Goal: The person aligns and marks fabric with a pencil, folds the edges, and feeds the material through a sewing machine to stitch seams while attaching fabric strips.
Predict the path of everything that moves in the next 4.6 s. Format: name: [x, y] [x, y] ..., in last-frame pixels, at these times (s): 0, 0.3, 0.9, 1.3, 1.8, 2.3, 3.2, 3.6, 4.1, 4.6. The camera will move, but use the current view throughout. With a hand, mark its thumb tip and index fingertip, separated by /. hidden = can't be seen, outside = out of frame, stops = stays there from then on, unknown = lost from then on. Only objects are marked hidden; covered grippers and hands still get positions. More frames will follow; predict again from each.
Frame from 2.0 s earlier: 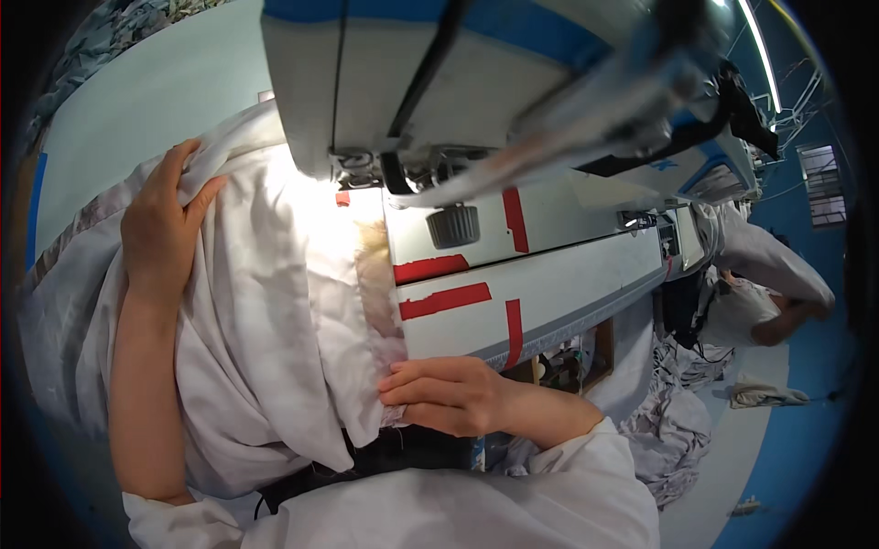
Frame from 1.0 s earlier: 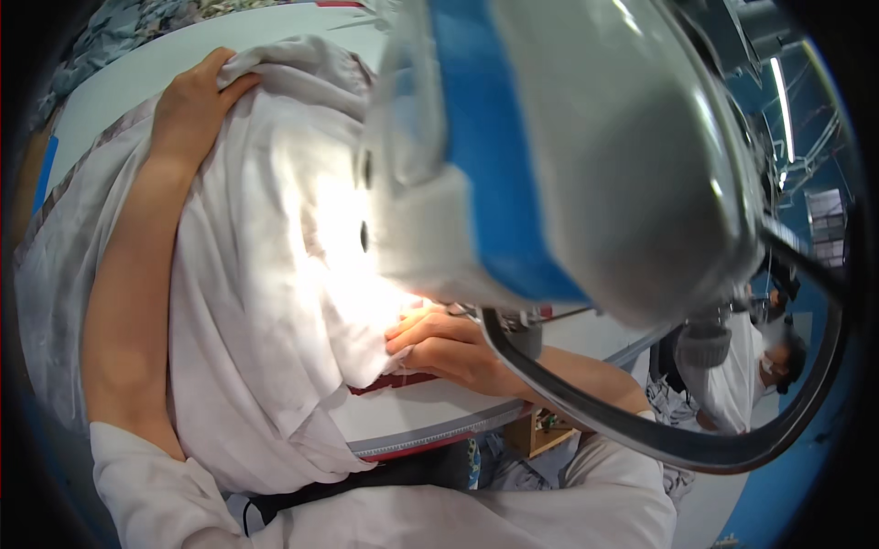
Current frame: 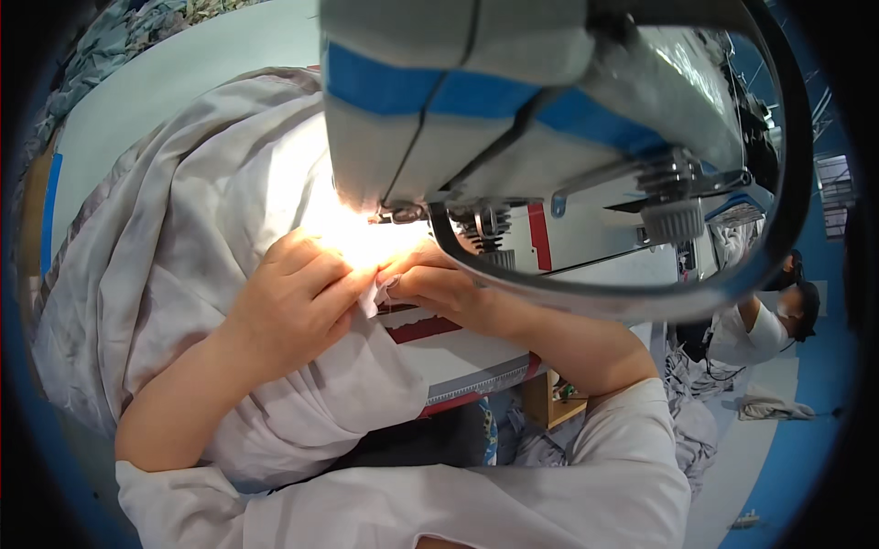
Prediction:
large pale grey fabric sheet with patterned border: [213, 261] [217, 248] [214, 262] [225, 287] [222, 261] [211, 257] [235, 319] [262, 383] [311, 429] [311, 390]
narrow white fabric strip: hidden hidden hidden hidden hidden hidden hidden hidden [541, 181] [557, 243]
left hand: [346, 318]/[365, 280] [342, 302]/[360, 278] [365, 296]/[358, 285] [359, 285]/[362, 277] [350, 300]/[371, 278] [339, 272]/[357, 243] [199, 352]/[168, 300] [130, 318]/[103, 261] [348, 378]/[364, 309] [467, 364]/[514, 307]
right hand: [397, 302]/[399, 295] [394, 293]/[382, 285] [411, 294]/[400, 279] [415, 299]/[420, 293] [424, 305]/[415, 291] [427, 275]/[419, 254] [390, 442]/[393, 388] [399, 518]/[378, 502] [523, 218]/[536, 204] [511, 305]/[518, 306]

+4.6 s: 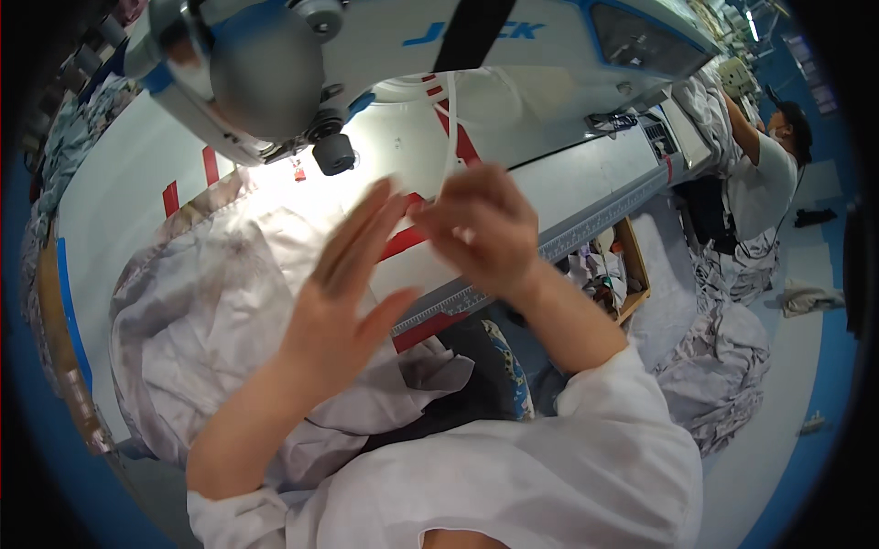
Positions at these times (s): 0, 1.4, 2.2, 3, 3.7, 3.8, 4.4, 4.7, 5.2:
large pale grey fabric sheet with patterned border: [247, 323] [261, 321] [280, 306] [268, 312] [271, 306] [271, 311] [227, 327] [237, 319] [260, 340]
narrow white fabric strip: [452, 137] [328, 163] [324, 180] hidden hidden hidden [234, 236] stops
left hand: [400, 280]/[411, 204] [280, 214]/[294, 196] [275, 224]/[295, 199] [285, 226]/[298, 196] [278, 218]/[291, 191] [282, 217]/[293, 191] [345, 369]/[329, 341] [260, 346]/[274, 345] [335, 373]/[326, 391]
right hand: [431, 212]/[432, 208] [412, 143]/[408, 139] [354, 244]/[347, 182] [343, 234]/[336, 216] [338, 156]/[335, 122] [350, 159]/[349, 124] [344, 441]/[353, 426] [304, 496]/[332, 479] [353, 365]/[344, 388]

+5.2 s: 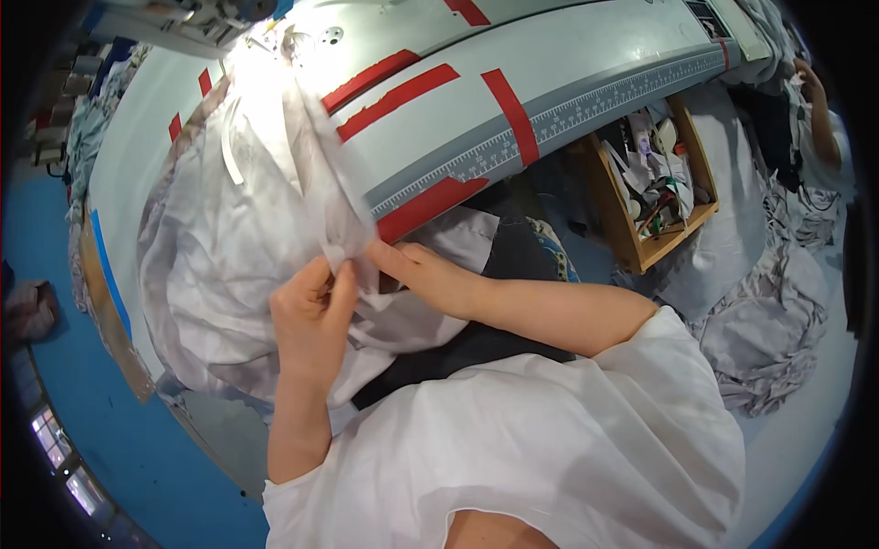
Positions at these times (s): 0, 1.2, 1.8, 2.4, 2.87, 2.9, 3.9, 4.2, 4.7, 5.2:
large pale grey fabric sheet with patterned border: [261, 240] [286, 221] [254, 161] [243, 144] [208, 181] [216, 189] [261, 261] [257, 263] [262, 267] [240, 242]
narrow white fabric strip: [227, 141] hidden [203, 30] [213, 7] [166, 27] stops
left hand: [345, 269]/[337, 292] [264, 119]/[256, 111] [226, 38]/[214, 48] [210, 20]/[199, 32] [212, 296]/[151, 285] [202, 295]/[158, 291] [392, 304]/[373, 321] [402, 311]/[384, 333] [407, 304]/[390, 326] [427, 324]/[410, 326]
right hand: [363, 258]/[362, 291] [436, 305]/[419, 300] [406, 263]/[376, 258] [354, 175]/[333, 177] [368, 150]/[326, 155] [375, 149]/[334, 153] [430, 387]/[455, 384] [427, 395]/[475, 382] [430, 395]/[476, 394] [438, 341]/[423, 321]

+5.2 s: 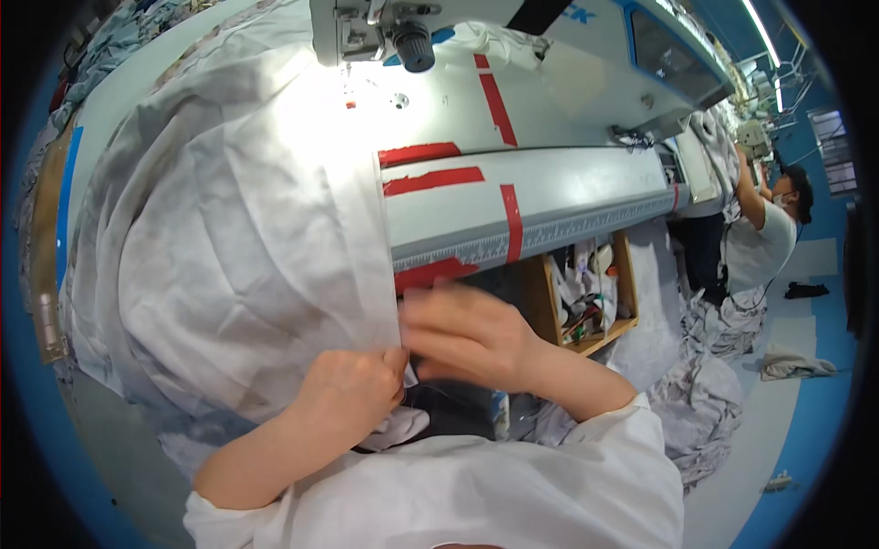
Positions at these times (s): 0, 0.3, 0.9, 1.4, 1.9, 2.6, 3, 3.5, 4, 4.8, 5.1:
large pale grey fabric sheet with patterned border: [240, 240] [277, 221] [275, 162] [269, 148] [254, 149] [240, 235] [157, 273] [218, 327] [241, 290] [256, 284] [244, 259]
left hand: [396, 370]/[381, 369] [307, 116]/[304, 110] [303, 27]/[282, 26] [288, 4]/[270, 9] [274, 19]/[257, 12] [152, 109]/[139, 95] [256, 400]/[162, 378] unknown
right hand: [410, 385]/[401, 364] [400, 359]/[387, 356] [404, 330]/[391, 325] [378, 242]/[367, 234] [384, 206]/[369, 191] [243, 372]/[235, 325] [147, 118]/[94, 163] [309, 472]/[257, 436] [387, 463]/[381, 450] [399, 449]/[419, 441] [436, 401]/[427, 384]

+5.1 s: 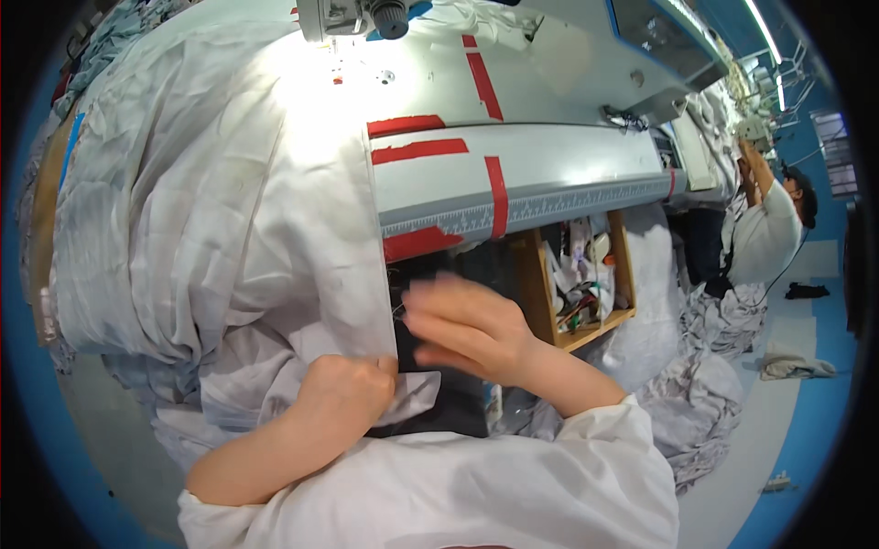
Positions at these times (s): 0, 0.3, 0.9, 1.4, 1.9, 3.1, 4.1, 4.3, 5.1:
large pale grey fabric sheet with patterned border: [227, 226] [271, 197] [261, 135] [254, 129] [239, 119] [245, 198] [214, 218] [218, 204] [256, 122]
left hand: [382, 373]/[369, 373] [285, 75]/[272, 65] [283, 17]/[265, 23] outside/[263, 0] outside [203, 156]/[202, 96] [373, 350]/[356, 359] [385, 358]/[362, 364] [292, 11]/[267, 16]
right hand: [414, 376]/[404, 356] [390, 345]/[374, 338] [377, 320]/[366, 314] [365, 244]/[350, 244] [354, 186]/[338, 177] [285, 326]/[273, 311] [381, 425]/[399, 414] [399, 335]/[376, 314] [376, 308]/[363, 297]

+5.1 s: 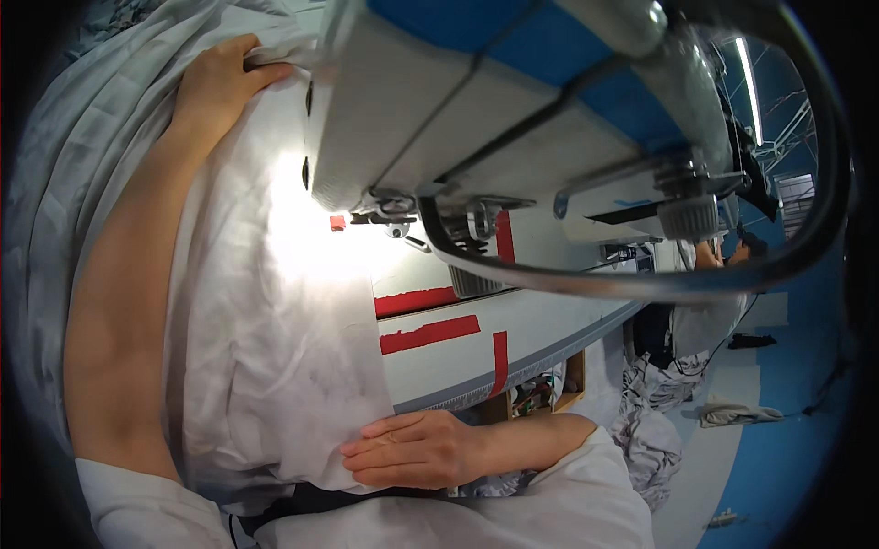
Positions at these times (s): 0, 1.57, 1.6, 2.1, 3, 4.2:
large pale grey fabric sheet with patterned border: [233, 274] [196, 321] [193, 325] [190, 368] [183, 349] [231, 242]
left hand: [284, 78]/[250, 73] [117, 88]/[115, 77] [120, 86]/[116, 75] [98, 288]/[83, 218] [357, 484]/[346, 490] [296, 29]/[267, 25]
right hand: [379, 473]/[369, 469] [292, 422]/[276, 353] [262, 470]/[237, 399] [319, 528]/[306, 509] [385, 518]/[385, 501] [376, 455]/[363, 449]

